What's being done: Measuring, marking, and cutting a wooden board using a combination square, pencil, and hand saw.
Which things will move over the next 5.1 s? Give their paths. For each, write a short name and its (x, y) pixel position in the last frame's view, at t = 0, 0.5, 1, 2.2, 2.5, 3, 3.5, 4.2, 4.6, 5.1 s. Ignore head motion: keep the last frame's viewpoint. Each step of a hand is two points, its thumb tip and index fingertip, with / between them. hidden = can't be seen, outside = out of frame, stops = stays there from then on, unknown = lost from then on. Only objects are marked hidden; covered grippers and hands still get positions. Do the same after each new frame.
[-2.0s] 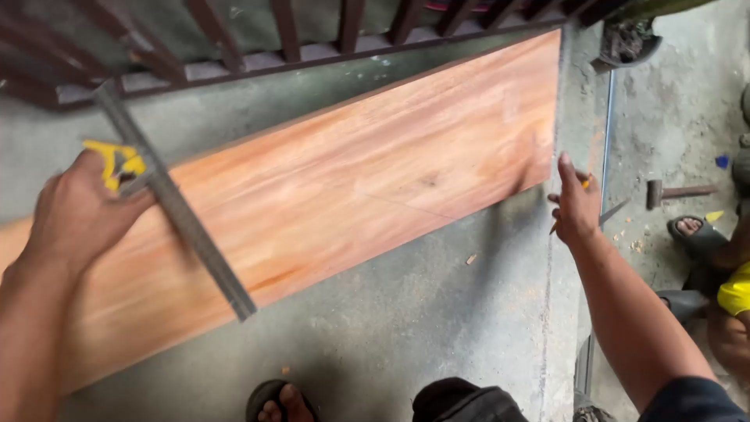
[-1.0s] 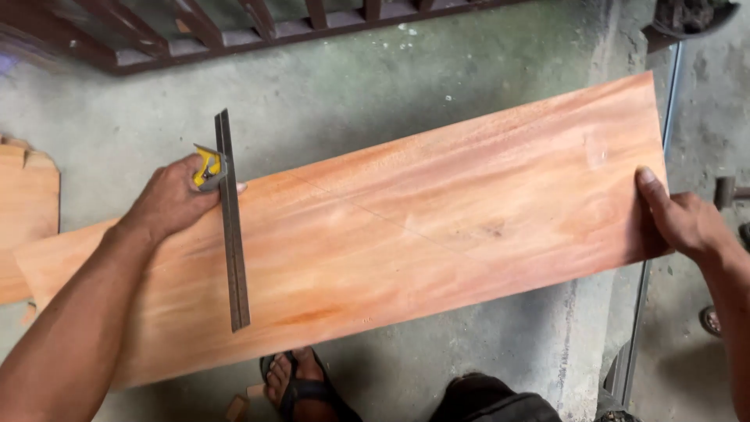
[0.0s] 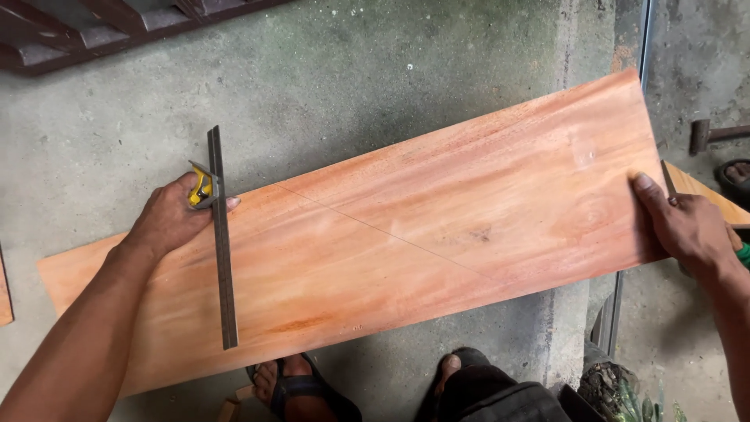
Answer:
long reddish wooden board: (369, 244) (368, 237) (345, 243) (415, 182) (417, 166) (431, 161) (423, 163) (442, 148) (459, 145) (479, 130)
yellow combination square: (214, 203) (291, 306) (361, 344) (431, 195) (505, 170) (511, 202) (509, 218) (531, 160) (528, 168) (521, 173)
yellow pencil: hidden hidden hidden (601, 146) (635, 179) (639, 202) (638, 208) (642, 184) (646, 182) (651, 176)
left hand: (235, 204)/(213, 202) (291, 290)/(271, 275) (330, 318)/(337, 302) (434, 241)/(400, 188) (482, 198)/(471, 169) (496, 214)/(489, 222) (493, 223)/(480, 239) (505, 180)/(525, 161) (499, 184)/(520, 168) (505, 197)/(514, 178)
right hand: (636, 173)/(683, 227) (635, 162)/(665, 229) (609, 138)/(658, 183) (579, 152)/(591, 110) (591, 165)/(591, 122) (597, 173)/(592, 145) (603, 180)/(594, 158) (596, 153)/(594, 128) (599, 155)/(598, 126) (618, 151)/(603, 122)

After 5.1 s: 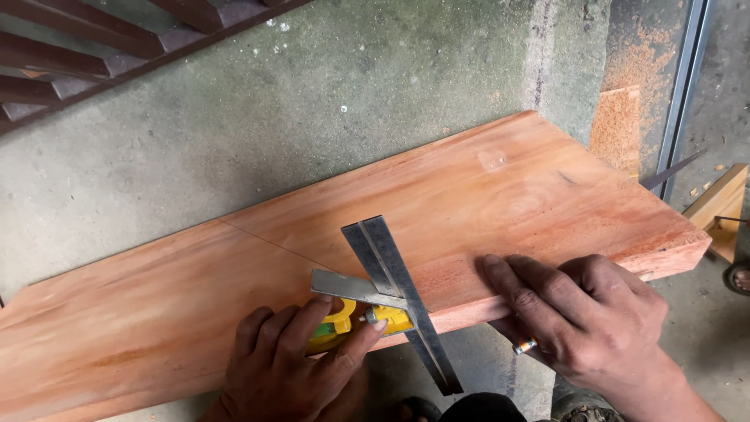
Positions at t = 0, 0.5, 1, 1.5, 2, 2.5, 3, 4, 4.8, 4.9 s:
long reddish wooden board: (334, 264) (347, 265) (357, 263) (335, 281) (326, 280) (331, 279) (329, 269) (327, 252) (295, 180) (273, 181)
yellow combination square: (389, 309) (383, 309) (382, 307) (384, 294) (386, 276) (381, 272) (374, 255) (350, 203) (550, 219) (509, 234)
yellow pencil: (526, 346) (527, 346) (528, 346) (688, 342) (516, 371) (514, 375) (526, 368) hidden hidden hidden
left hand: (363, 342)/(375, 320) (360, 343)/(373, 322) (359, 335)/(370, 320) (357, 328)/(372, 311) (356, 319)/(370, 303) (356, 317)/(368, 297) (345, 310)/(361, 279) (339, 289)/(337, 230) (193, 244)/(128, 229) (173, 247)/(115, 233)
right hand: (500, 299)/(490, 254) (502, 297)/(491, 254) (504, 296)/(491, 253) (647, 320)/(667, 297) (488, 370)/(486, 350) (487, 379)/(479, 355) (492, 361)/(486, 349) (449, 333)/(416, 290) (544, 289)/(519, 304) (520, 296)/(501, 313)

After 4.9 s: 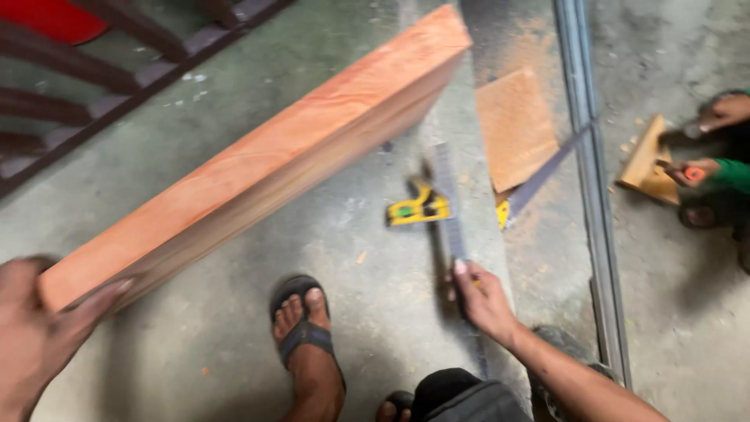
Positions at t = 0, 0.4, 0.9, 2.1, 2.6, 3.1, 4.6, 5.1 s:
long reddish wooden board: (211, 211) (215, 204) (190, 250) (231, 249) (231, 249) (221, 247) (244, 251) (244, 251)
yellow combination square: (436, 211) (420, 228) (420, 228) (427, 225) (455, 232) stops
yellow pencil: hidden (502, 187) hidden (460, 207) (488, 185) (399, 129) (526, 232) (470, 273)
hand saw with yellow and black handle: (534, 184) (534, 184) (534, 184) (534, 184) (534, 184) (534, 184) (537, 193) (456, 233)
left hand: (120, 285)/(64, 283) (114, 288)/(44, 300) (117, 333)/(11, 367) (121, 251)/(87, 296) (140, 225)/(103, 270) (152, 224)/(139, 267) unknown
right hand: (458, 264)/(448, 285) (470, 185)/(480, 187) (432, 75)/(444, 97) (426, 218)/(447, 196) (454, 208)/(492, 180) (363, 153)/(403, 143) (501, 224)/(511, 231) unknown

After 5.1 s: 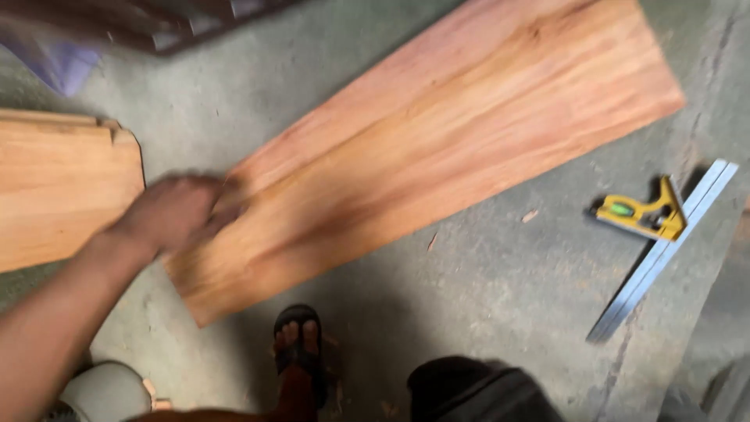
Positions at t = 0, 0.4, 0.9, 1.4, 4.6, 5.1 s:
long reddish wooden board: (416, 147) (416, 147) (416, 147) (329, 193) hidden hidden
yellow pencil: (617, 270) (535, 287) (380, 320) (460, 51) (512, 34) (504, 34)
hand saw with yellow and black handle: (650, 217) (478, 223) (104, 237) (167, 193) hidden hidden
left hand: (240, 207)/(218, 200) (320, 145)/(325, 123) (338, 156)/(315, 173) (273, 171)/(261, 174) unknown

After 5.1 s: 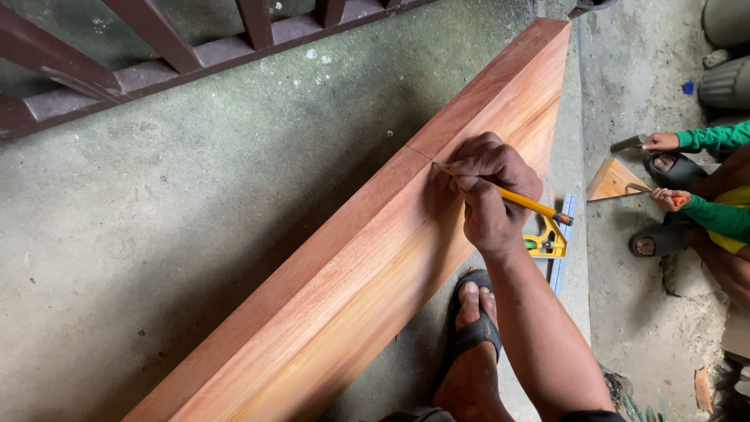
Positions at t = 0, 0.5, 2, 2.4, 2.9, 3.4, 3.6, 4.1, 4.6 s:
long reddish wooden board: hidden (314, 284) (325, 274) (297, 264) stops
yellow pencil: (506, 195) hidden outside outside (368, 377) (369, 367) (355, 377) (339, 399) (342, 394)
hand saw with yellow and black handle: hidden outside (199, 393) (191, 404) (190, 414) outside (211, 411) stops
right hand: (459, 173)/(452, 170) (434, 268)/(405, 268) outside outside (343, 375)/(332, 371) (353, 388)/(338, 379) (336, 398)/(329, 390) (328, 413)/(331, 421) (329, 407)/(335, 418)

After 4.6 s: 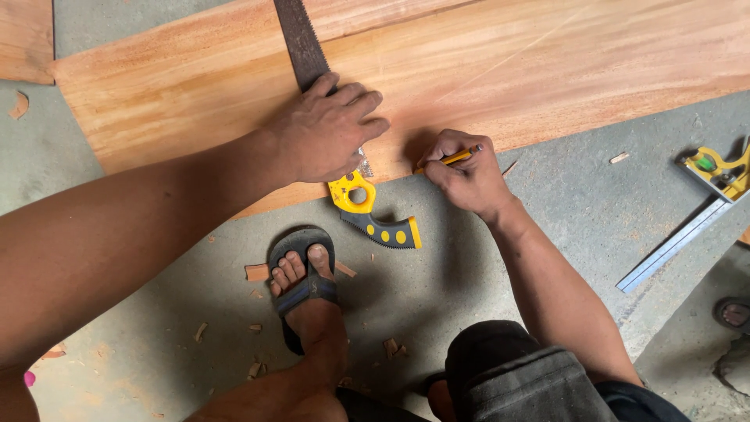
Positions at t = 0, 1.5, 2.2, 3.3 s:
yellow pencil: (451, 158) (378, 257) (372, 248) (362, 216)
hand saw with yellow and black handle: (325, 105) (334, 97) (433, 114) (431, 94)
left hand: (358, 163)/(378, 126) (340, 58)/(295, 17) (473, 80)/outside (491, 54)/outside
right hand: (431, 166)/(432, 176) (359, 266)/(368, 230) (336, 254)/(336, 216) (345, 188)/(327, 200)

